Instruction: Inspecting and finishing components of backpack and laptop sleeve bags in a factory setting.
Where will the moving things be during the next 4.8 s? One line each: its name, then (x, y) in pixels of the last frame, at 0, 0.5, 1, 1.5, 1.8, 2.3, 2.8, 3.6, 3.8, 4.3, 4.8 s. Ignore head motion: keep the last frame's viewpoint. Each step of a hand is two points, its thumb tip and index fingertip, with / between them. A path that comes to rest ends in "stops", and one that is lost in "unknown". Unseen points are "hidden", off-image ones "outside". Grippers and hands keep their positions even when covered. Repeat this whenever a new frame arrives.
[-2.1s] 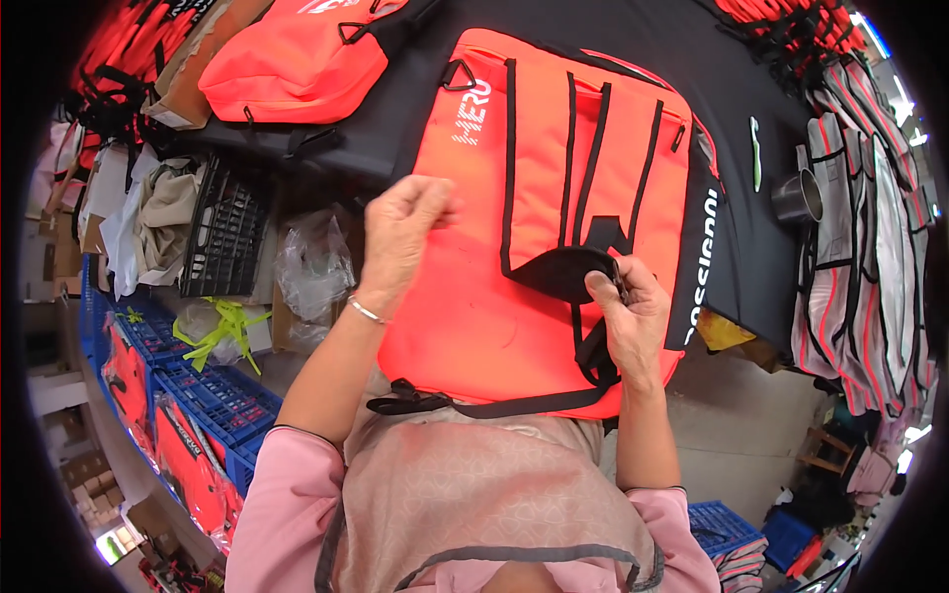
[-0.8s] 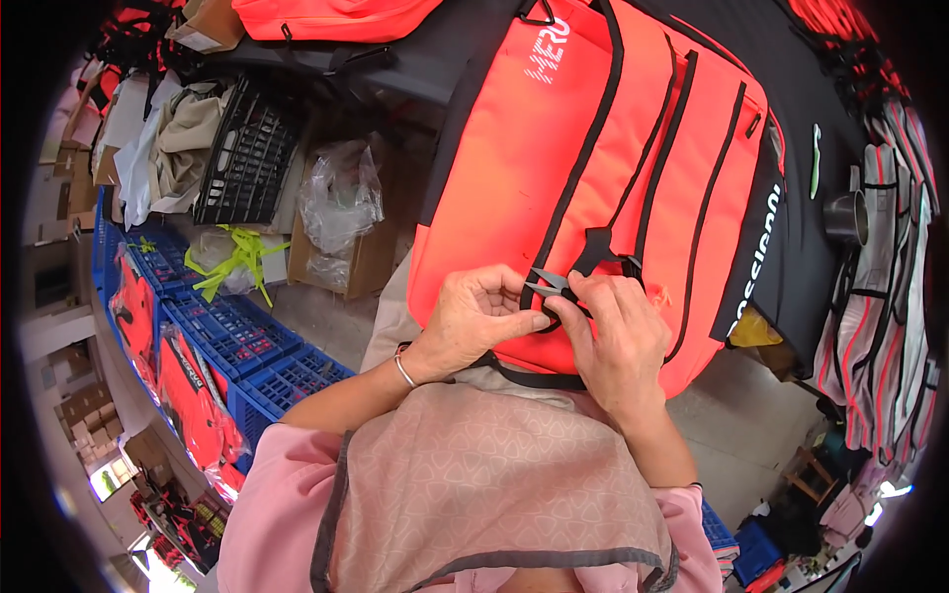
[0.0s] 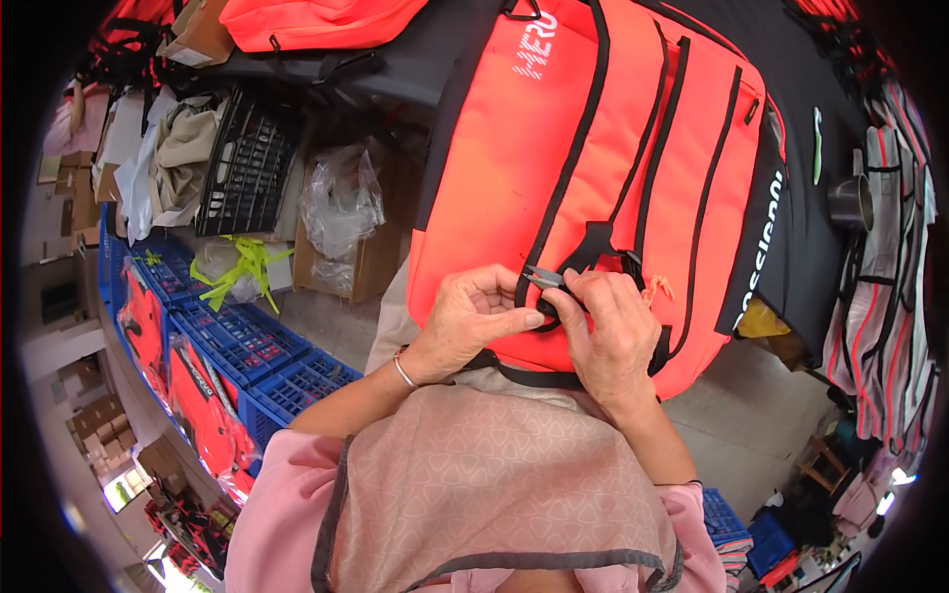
neon orange Rossignol backpack: (586, 185) (587, 183) (586, 188) (607, 189) (604, 194) (604, 197) (601, 195) (596, 197) (596, 196) (597, 191) (592, 178)
thread snips with orange cord: (555, 280) (601, 269) (736, 264) (557, 329) (545, 389) (766, 245) (514, 377) (553, 294) (558, 285) (601, 275) (741, 263)
left hand: (536, 315)/(538, 294) (535, 312)/(541, 290) (543, 273)/(559, 214) (528, 228)/(537, 230) (477, 129)/(489, 125) (544, 370)/(532, 401) (500, 221)/(509, 246) (515, 256)/(524, 270) (527, 270)/(531, 273) (526, 249)/(530, 271) (426, 308)/(430, 314)
right hand: (553, 292)/(576, 283) (568, 272)/(612, 234) (688, 247)/(696, 255) (519, 332)/(536, 311) (519, 401)/(527, 383) (747, 242)/(724, 247) (498, 380)/(493, 332) (557, 285)/(561, 269) (548, 283)/(554, 275) (582, 280)/(591, 252) (723, 232)/(725, 234)

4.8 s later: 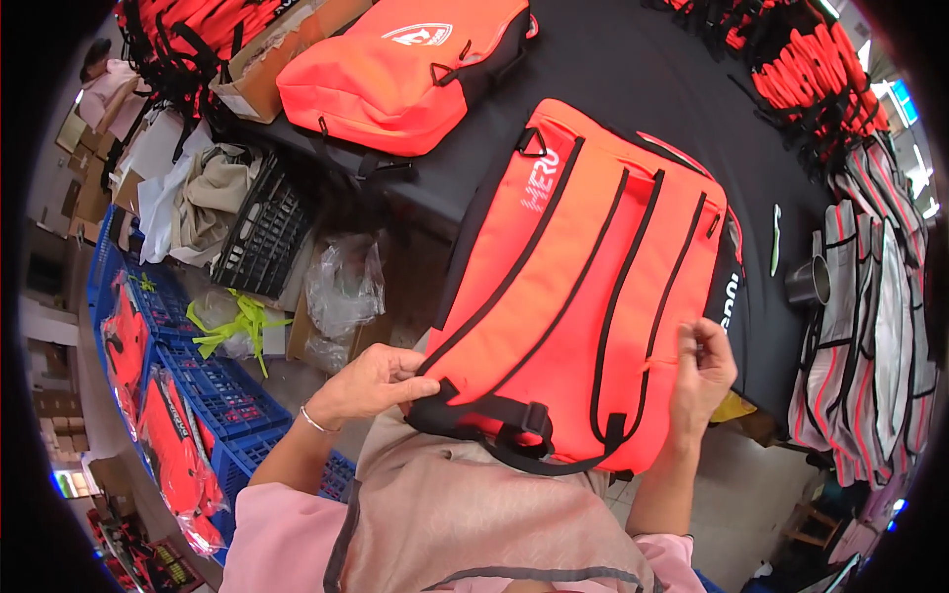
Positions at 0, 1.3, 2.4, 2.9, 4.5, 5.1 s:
neon orange Rossignol backpack: (578, 289) (578, 275) (617, 297) (623, 293) (612, 289) (613, 279)
thread snips with orange cord: (697, 350) (578, 264) (562, 203) (542, 192) (512, 187) (523, 200)
left hand: (438, 385)/(438, 391) (489, 224)/(477, 206) (514, 316)/(503, 284) (491, 236)/(487, 208) (478, 323)/(475, 297) (473, 299)/(473, 280)
right hand: (681, 327)/(683, 329) (577, 266)/(569, 235) (532, 194)/(552, 200) (530, 184)/(549, 198) (501, 185)/(515, 193) (519, 203)/(530, 197)

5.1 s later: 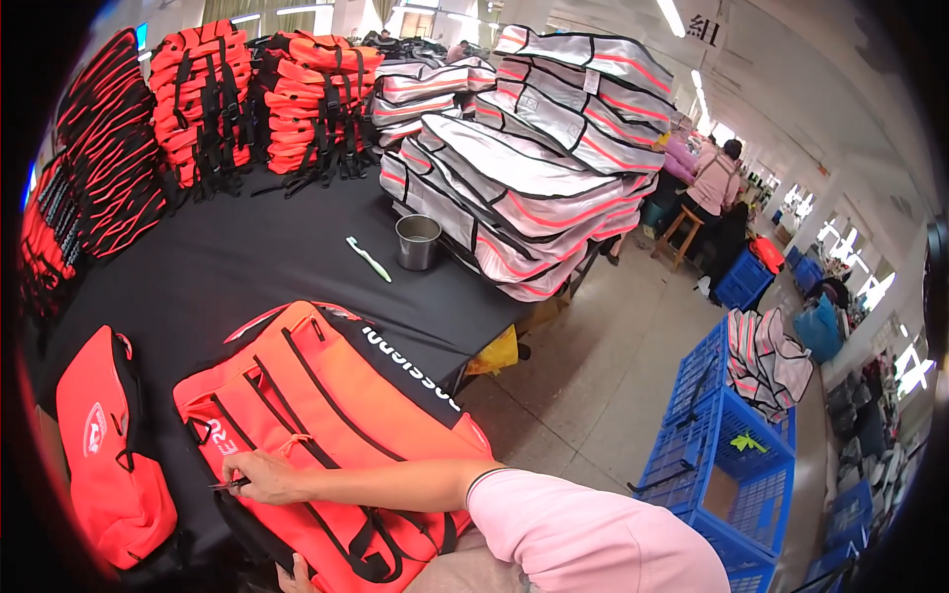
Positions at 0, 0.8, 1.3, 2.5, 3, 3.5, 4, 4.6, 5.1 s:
neon orange Rossignol backpack: (323, 442) (303, 430) (299, 451) (303, 421) (301, 436) (299, 447) (314, 456) (319, 454) (335, 443)
thread snips with orange cord: (234, 483) (508, 265) (619, 166) (626, 165) (624, 188) (612, 190) (630, 197) (386, 372) (301, 451)
left hand: (302, 555)/(291, 545) outside (252, 566)/(260, 565) (271, 549)/(273, 544) (269, 548)/(268, 543) (265, 568)/(261, 562) (269, 551)/(262, 541) (279, 544)/(278, 537) (306, 534)/(297, 520)
right hand: (236, 488)/(234, 476) (504, 250)/(499, 256) (613, 162)/(631, 151) (618, 160)/(641, 151) (613, 189)/(624, 190) (602, 191)/(617, 189) (618, 191)/(631, 189) (372, 374)/(366, 368) (294, 469)/(283, 444)

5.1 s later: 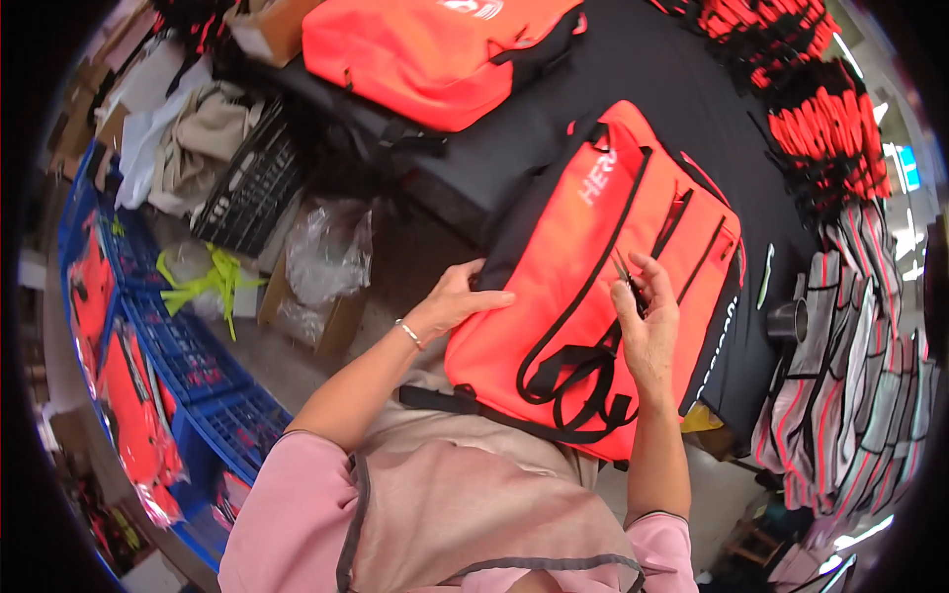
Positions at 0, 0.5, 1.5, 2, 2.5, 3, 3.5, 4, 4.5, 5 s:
thread snips with orange cord: (633, 286) (529, 269) (617, 259) (616, 265) (763, 342) (737, 322) (742, 325) stops
green and white toothbrush: (765, 277) (765, 277) (765, 277) (765, 277) (765, 277) (765, 277) (757, 271) (807, 303) (800, 333) (797, 341)
left hand: (513, 298)/(508, 274) (522, 309)/(501, 282) (470, 236)/(487, 256) (528, 249)/(531, 232) (498, 209)/(504, 196) (679, 220)/(706, 191) (654, 255)/(680, 212) stops
right hand: (613, 284)/(627, 260) (526, 278)/(538, 268) (598, 252)/(602, 254) (594, 257)/(598, 259) (758, 324)/(753, 323) (744, 328)/(753, 322) (744, 284)/(749, 282) (790, 328)/(795, 321) (806, 342)/(804, 342) (805, 353)/(803, 351)

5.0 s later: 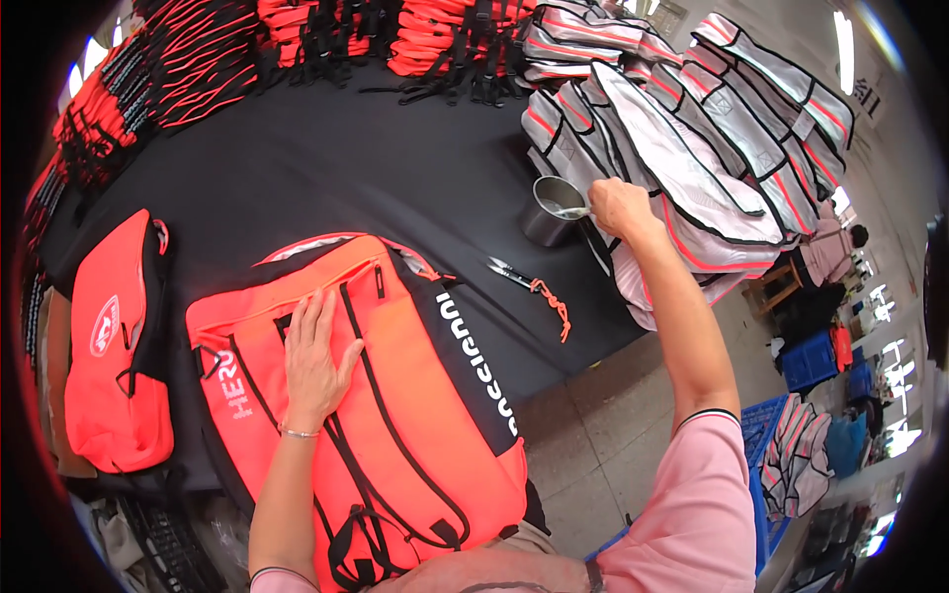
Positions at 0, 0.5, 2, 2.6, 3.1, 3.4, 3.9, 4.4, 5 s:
neon orange Rossignol backpack: (356, 403) (356, 403) (347, 407) (346, 411) (340, 409) (336, 408) stops
green and white toothbrush: (581, 211) (597, 200) (360, 286) (287, 301) (263, 321) (270, 313) (269, 311) (300, 297) (247, 324)
left hand: (359, 344)/(329, 295) (387, 366)/(356, 318) (397, 401)/(369, 350) (324, 413)/(282, 371) unknown
right hand: (606, 204)/(604, 202) (623, 212)/(626, 208) (399, 269)/(416, 260) (337, 279)/(347, 274) (305, 302)/(321, 292) (316, 296)/(325, 288) (315, 293)/(329, 280) (349, 275)/(359, 263) (299, 300)/(310, 287)

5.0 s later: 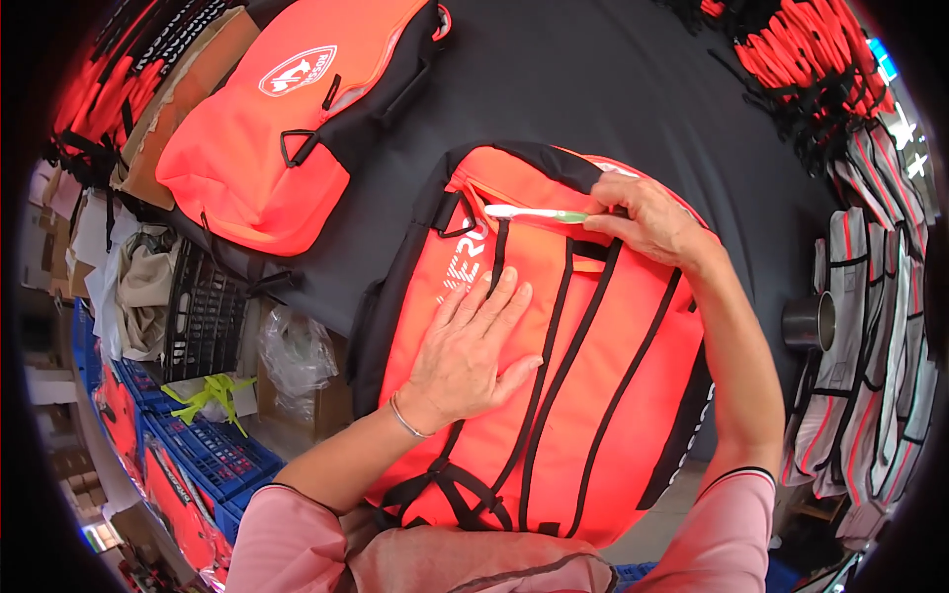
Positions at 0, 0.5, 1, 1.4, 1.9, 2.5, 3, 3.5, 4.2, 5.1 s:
neon orange Rossignol backpack: (537, 341) (556, 346) (533, 374) (534, 372) (545, 364) (529, 377) (498, 406) (500, 406) (505, 411) (518, 383)
green and white toothbrush: (546, 213) (646, 240) (743, 281) (728, 297) (805, 358) (785, 387) (756, 432) stops
left hand: (532, 361)/(525, 286) (529, 356)/(525, 283) (517, 358)/(517, 309) (378, 332)/(365, 306) (345, 354)/(377, 345) (417, 387)/(406, 360) (423, 410)/(397, 389) (443, 457)/(436, 399) (442, 450)/(426, 396) (393, 289)/(412, 275)
right hand: (595, 223)/(614, 219) (678, 245)/(693, 238) (766, 307)/(772, 311) (711, 338)/(716, 320) (785, 385)/(795, 367) (778, 406)/(797, 391) (395, 385)/(448, 404) (457, 327)/(463, 353) (442, 314)/(443, 344) (428, 319)/(460, 302)

